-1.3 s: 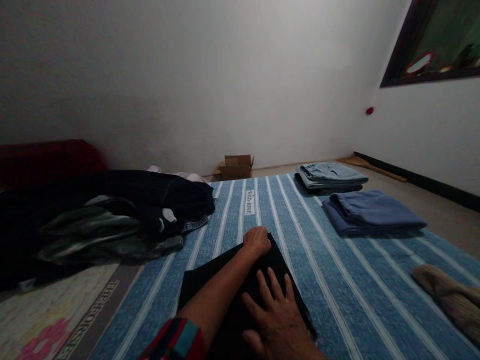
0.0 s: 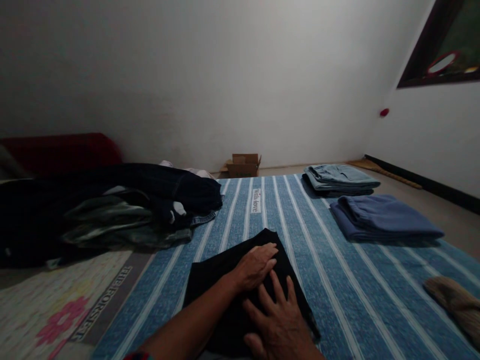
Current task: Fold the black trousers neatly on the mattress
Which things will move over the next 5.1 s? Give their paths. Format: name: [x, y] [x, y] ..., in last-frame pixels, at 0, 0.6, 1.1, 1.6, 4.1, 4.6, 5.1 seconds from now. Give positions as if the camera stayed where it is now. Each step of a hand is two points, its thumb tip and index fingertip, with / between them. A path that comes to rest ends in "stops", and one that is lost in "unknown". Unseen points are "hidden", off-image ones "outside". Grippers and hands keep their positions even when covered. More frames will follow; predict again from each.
left hand: [275, 263]/[282, 254] [277, 266]/[280, 251] [266, 275]/[267, 254] [266, 275]/[267, 254] [268, 280]/[265, 252] [216, 309]/[217, 282] [199, 317]/[192, 293]
right hand: [249, 342]/[241, 299] [253, 335]/[242, 305] [253, 328]/[243, 305] [253, 326]/[244, 304] [247, 322]/[239, 314] [249, 340]/[252, 309] [299, 285]/[301, 272]

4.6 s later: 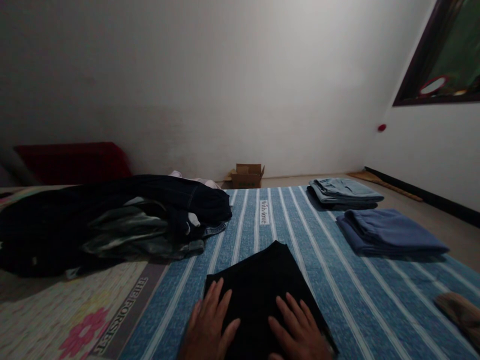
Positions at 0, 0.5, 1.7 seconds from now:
left hand: [233, 321]/[232, 294] [218, 329]/[208, 304] [225, 328]/[215, 312]
right hand: [267, 354]/[269, 321] [314, 297]/[314, 284] [299, 304]/[300, 300]

